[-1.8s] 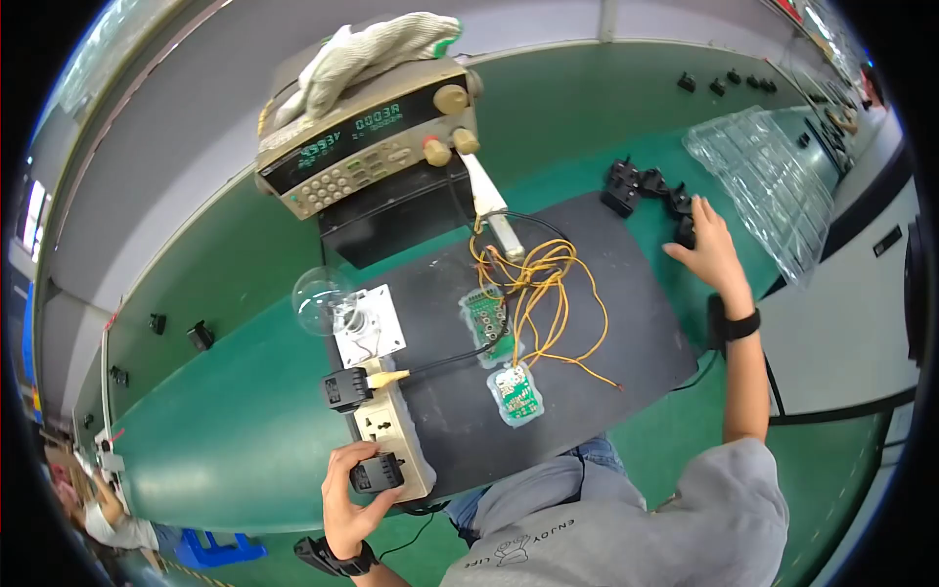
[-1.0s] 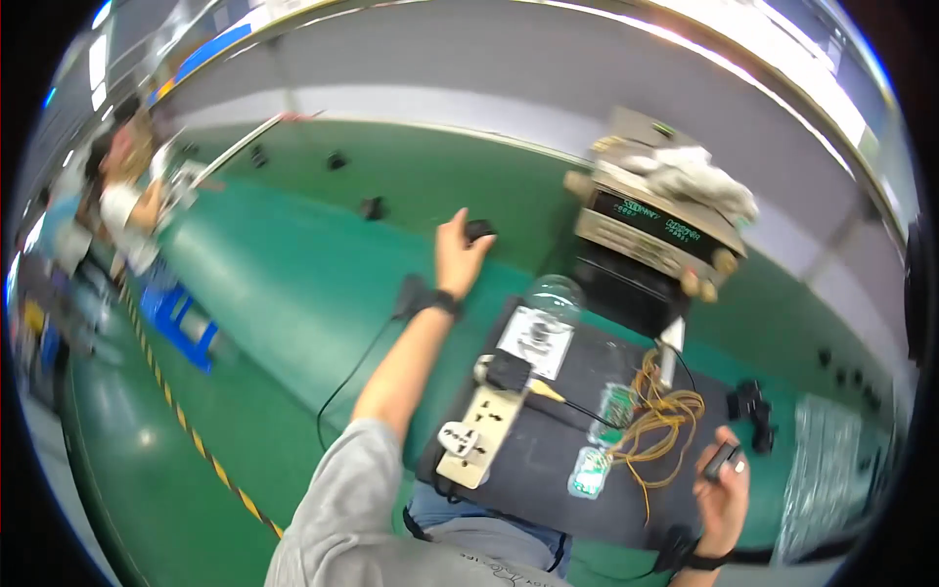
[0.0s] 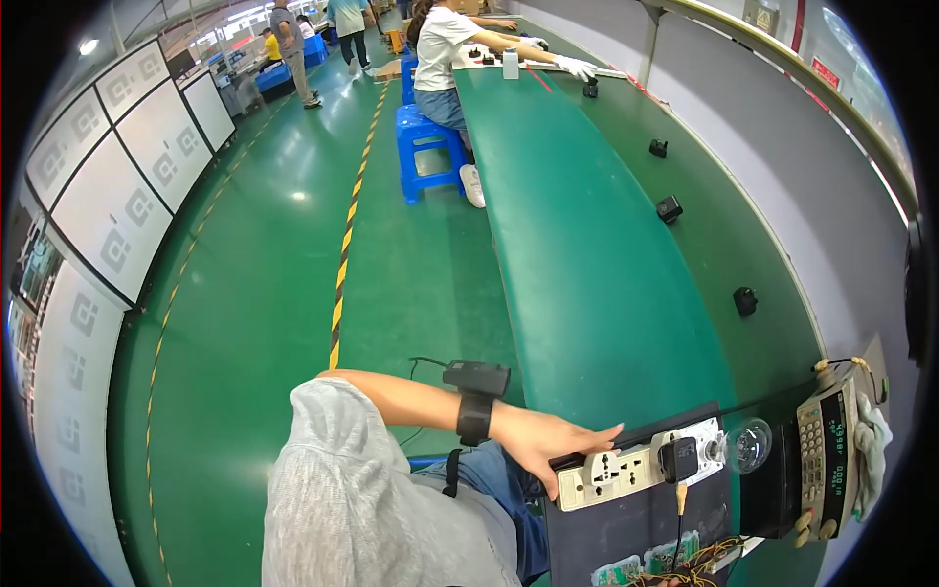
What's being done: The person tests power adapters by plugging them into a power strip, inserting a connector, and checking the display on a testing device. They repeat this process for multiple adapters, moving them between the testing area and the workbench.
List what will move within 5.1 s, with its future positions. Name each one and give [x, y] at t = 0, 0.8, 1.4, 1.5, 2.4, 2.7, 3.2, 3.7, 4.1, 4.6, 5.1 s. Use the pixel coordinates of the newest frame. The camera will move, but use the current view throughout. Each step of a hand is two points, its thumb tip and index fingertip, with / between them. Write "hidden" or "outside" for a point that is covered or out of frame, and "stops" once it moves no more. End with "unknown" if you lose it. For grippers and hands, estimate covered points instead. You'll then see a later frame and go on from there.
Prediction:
black power adapter: [678, 458] [678, 458] [678, 458] [678, 458] [756, 387] [721, 356] [703, 364] [754, 326] [767, 322] stops
black power adapter: hidden [648, 564] [643, 477] [639, 476] [646, 497] stops
black power adapter: hidden hidden hidden hidden outside outside outside outside outside [726, 564] [709, 506]
black test cable with yellow USB connector: [681, 496] [681, 496] [681, 496] [681, 496] [643, 538] [629, 526] [644, 532] [639, 543] stops
left hand: [540, 504]/[623, 430] [548, 479]/[632, 447] [702, 417]/[700, 413] [701, 418]/[701, 414] [726, 396]/[753, 379] [715, 352]/[715, 339] [697, 359]/[698, 339] [742, 324]/[744, 296] [733, 337]/[733, 286] [716, 361]/[720, 329] [710, 409]/[720, 407]
right hand: outside [609, 580]/[666, 567] [604, 521]/[654, 485] [598, 520]/[641, 482] [626, 555]/[648, 543] [608, 546]/[634, 532] [609, 546]/[653, 529] outside outside [709, 568]/[745, 565] [680, 519]/[730, 496]

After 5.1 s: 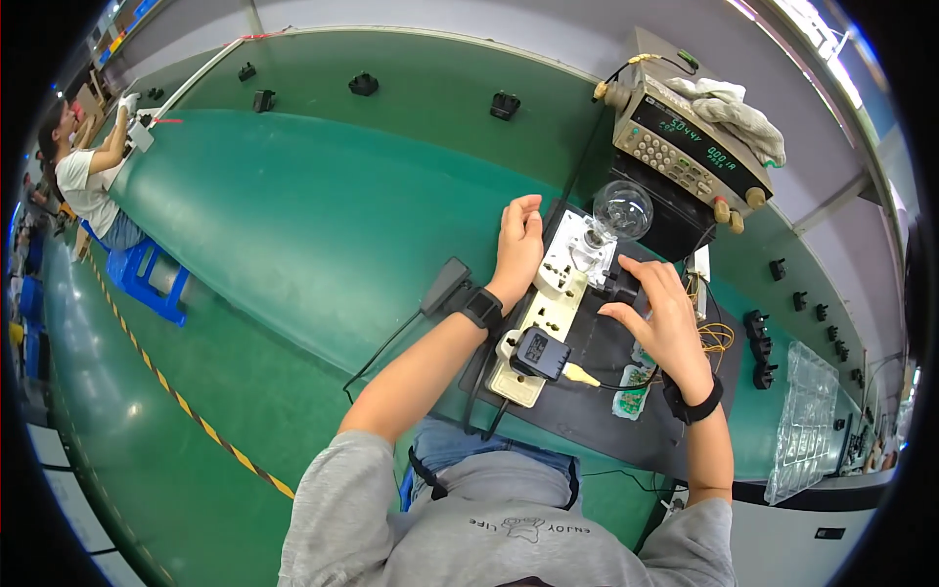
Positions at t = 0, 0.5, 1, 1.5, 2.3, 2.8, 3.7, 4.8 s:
black power adapter: [540, 354] [540, 354] [540, 354] [540, 354] [540, 354] [575, 386] [510, 221] [424, 87]
black power adapter: [619, 286] [615, 287] [583, 296] [594, 297] stops
black power adapter: hidden hidden hidden hidden [778, 312] [778, 312] [778, 312] [745, 305]
black test cable with yellow USB connector: [578, 374] [578, 374] [578, 374] [578, 374] [578, 374] [596, 398] [626, 319] [629, 318]
left hand: [532, 213]/[538, 202] [556, 237]/[562, 223] [554, 244]/[569, 243] [547, 246]/[555, 243] [547, 243]/[553, 239] [547, 412]/[570, 360] [497, 237]/[484, 205] [504, 185]/[482, 162]
right hand: [609, 314]/[629, 259] [609, 319]/[616, 260] [585, 325]/[589, 272] [721, 266]/[726, 265] [702, 269]/[711, 248] [584, 411]/[589, 396] [623, 333]/[628, 321] [735, 305]/[755, 299]

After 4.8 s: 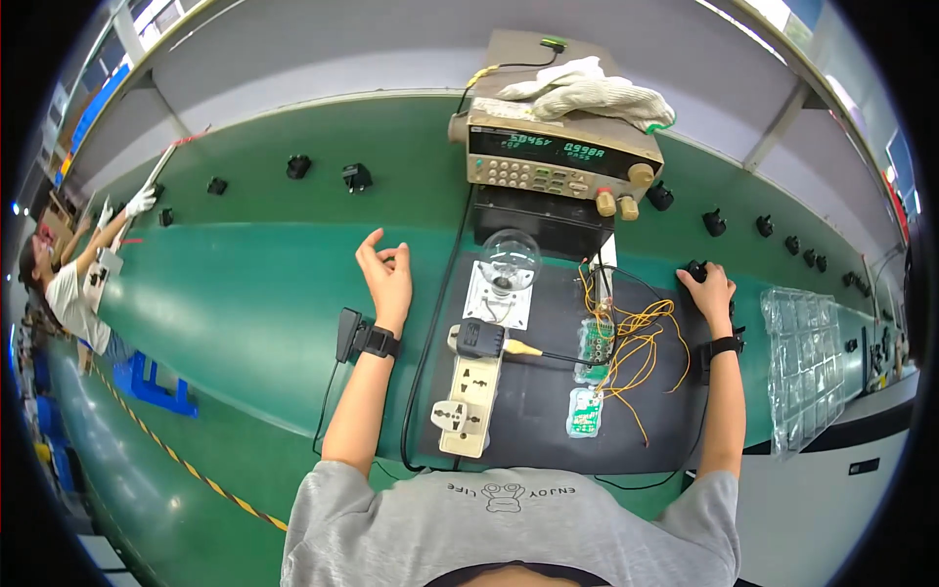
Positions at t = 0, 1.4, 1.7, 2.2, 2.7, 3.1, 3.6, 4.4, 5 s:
black power adapter: [480, 339] [480, 339] [483, 339] [357, 242] [377, 223] [368, 200] [333, 188] stops
black power adapter: [695, 273] [460, 420] stops
black power adapter: [714, 222] [714, 222] [714, 222] [714, 222] [714, 222] [714, 222] [669, 212] [461, 349] [467, 341]
black test cable with yellow USB connector: [521, 348] [521, 348] [525, 351] [510, 430] stops
left hand: [403, 246]/[380, 230] [447, 261]/[445, 249] [489, 369]/[496, 326] [364, 243]/[355, 228] [394, 224]/[368, 214] [379, 200]/[355, 190] [388, 198]/[348, 186] [403, 258]/[387, 246] [408, 260]/[399, 250]
right hand: [686, 277]/[708, 262] [480, 443]/[465, 395] [530, 368]/[535, 349] [520, 442]/[525, 423] [511, 444]/[515, 424] [628, 303]/[641, 284] [666, 215]/[684, 197] [494, 362]/[475, 325] [488, 356]/[471, 321]

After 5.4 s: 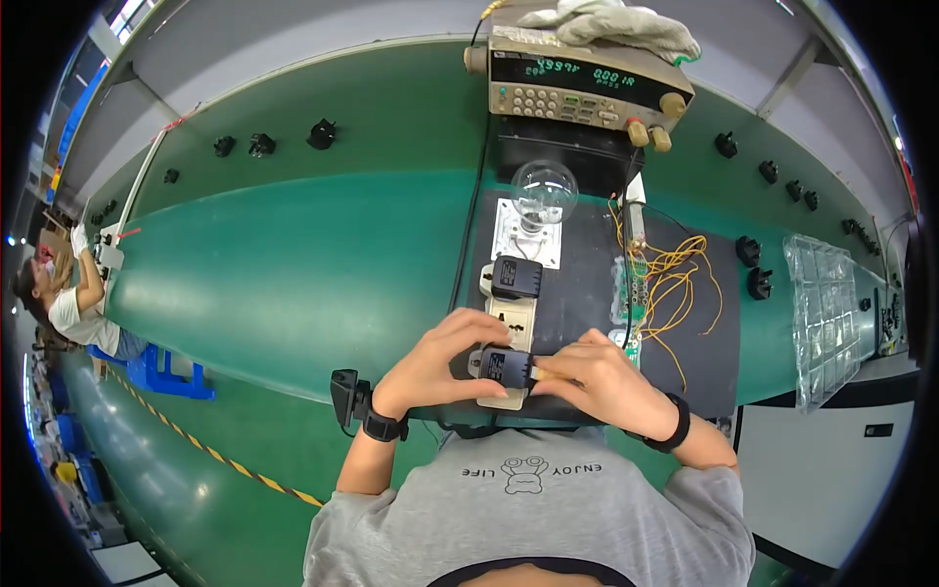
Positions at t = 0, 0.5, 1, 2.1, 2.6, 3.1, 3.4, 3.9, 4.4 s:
black power adapter: [505, 367] [488, 379] [406, 183] [376, 137] stops
black power adapter: [516, 276] [516, 276] [516, 276] [516, 276] [516, 276] [516, 276] [517, 274] [420, 190] [389, 146]
black power adapter: hidden hidden hidden [703, 186] [508, 364] [500, 366] stops
black test cable with yellow USB connector: [544, 373] [560, 289] [553, 280] [560, 287] [560, 287] [560, 287] [578, 288] [546, 371] [548, 374]
left hand: [501, 388]/[506, 337] [486, 408]/[482, 349] [411, 197]/[395, 177] [383, 152]/[343, 149] [419, 188]/[389, 180] [512, 264]/[510, 219] [530, 304]/[535, 255] [448, 195]/[425, 179] [400, 145]/[369, 136]
right hand: [544, 396]/[542, 370] [566, 304]/[564, 280] [552, 292]/[554, 268] [705, 197]/[716, 164] [537, 387]/[524, 341] [539, 363]/[528, 329] [600, 297]/[602, 285] [565, 382]/[568, 369] [753, 288]/[791, 277]

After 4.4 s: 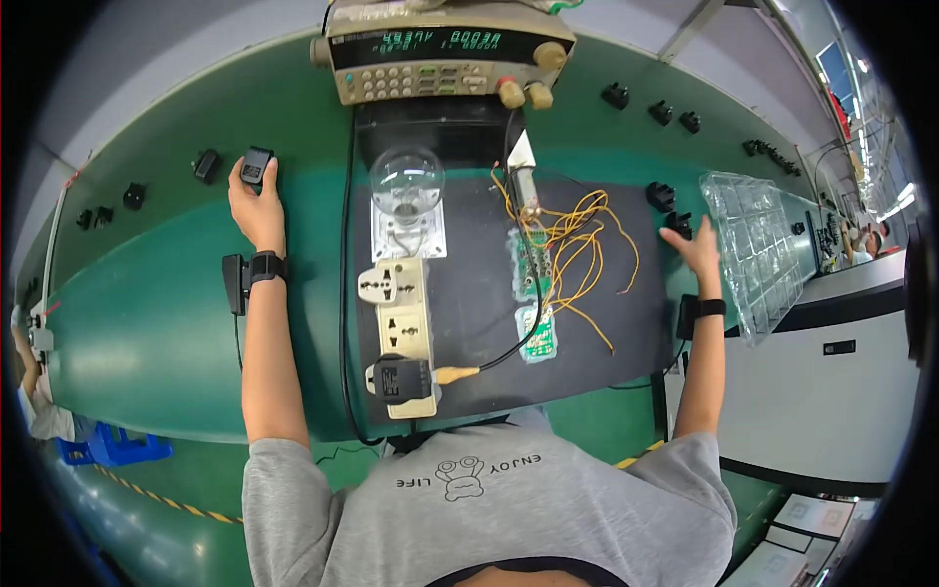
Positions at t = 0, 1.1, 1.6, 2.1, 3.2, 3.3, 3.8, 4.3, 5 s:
black power adapter: [255, 166] [120, 215] stops
black power adapter: [401, 379] [401, 379] [411, 372] [411, 375] [249, 156] stops
black power adapter: [678, 225] [389, 282] [398, 280] stops
black power adapter: [660, 195] [660, 195] [660, 195] [660, 195] [660, 195] [660, 195] [662, 197] [430, 354] [409, 374]
black test cable with yellow USB connector: [453, 374] [453, 374] [455, 369] [450, 278] [447, 278] [447, 278] [447, 278] [447, 278] [439, 278]
left hand: [270, 160]/[239, 157] [312, 206]/[291, 198] [426, 395]/[413, 334] [427, 401]/[414, 353] [264, 175]/[213, 170] [264, 169]/[209, 168] [269, 184]/[225, 180] [297, 202]/[265, 190] [392, 275]/[384, 240]
right hand: [668, 229]/[707, 211] [422, 295]/[391, 248] [486, 391]/[472, 356] [473, 281]/[470, 266] [559, 208]/[574, 167] [645, 187]/[664, 152] [659, 204]/[675, 172] [451, 375]/[421, 326] [455, 318]/[447, 286]

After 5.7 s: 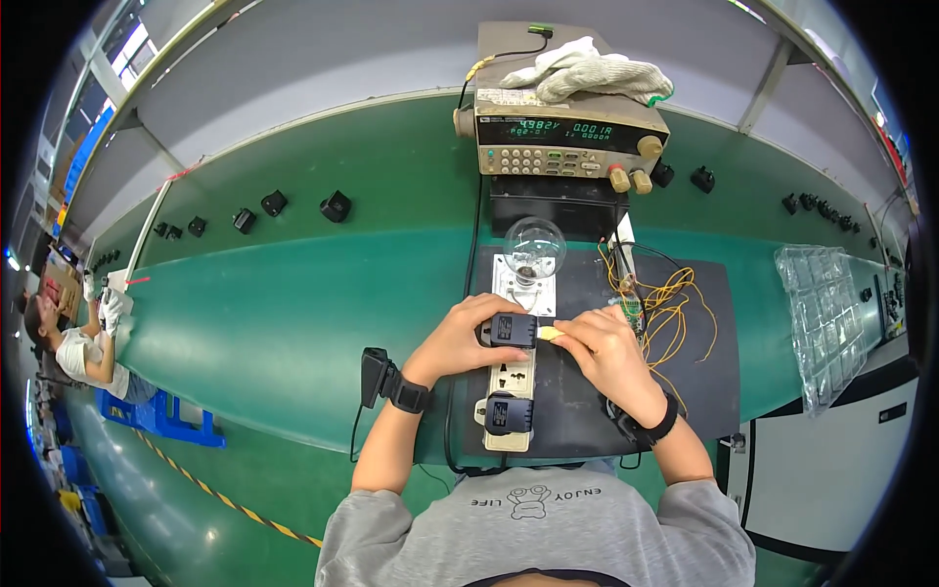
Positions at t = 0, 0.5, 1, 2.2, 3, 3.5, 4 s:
black power adapter: [511, 330] [516, 327] [515, 326] [512, 327] [484, 293] [409, 251] [385, 197]
black power adapter: [703, 179] [703, 179] [703, 179] [703, 179] hidden hidden [646, 169]
black test cable with yellow USB connector: [550, 333] [571, 329] [562, 332] [549, 330] [567, 404] [550, 413] [540, 422]
left hand: [520, 358]/[522, 315] [521, 355]/[523, 312] [522, 356]/[526, 312] [520, 359]/[522, 314] [501, 325]/[490, 270] [428, 246]/[410, 244] [396, 207]/[357, 196]
right hand: [560, 340]/[561, 328] [580, 339]/[584, 324] [572, 343]/[574, 328] [560, 337]/[561, 325] [581, 406]/[583, 395] [564, 421]/[564, 407] [635, 190]/[643, 145]

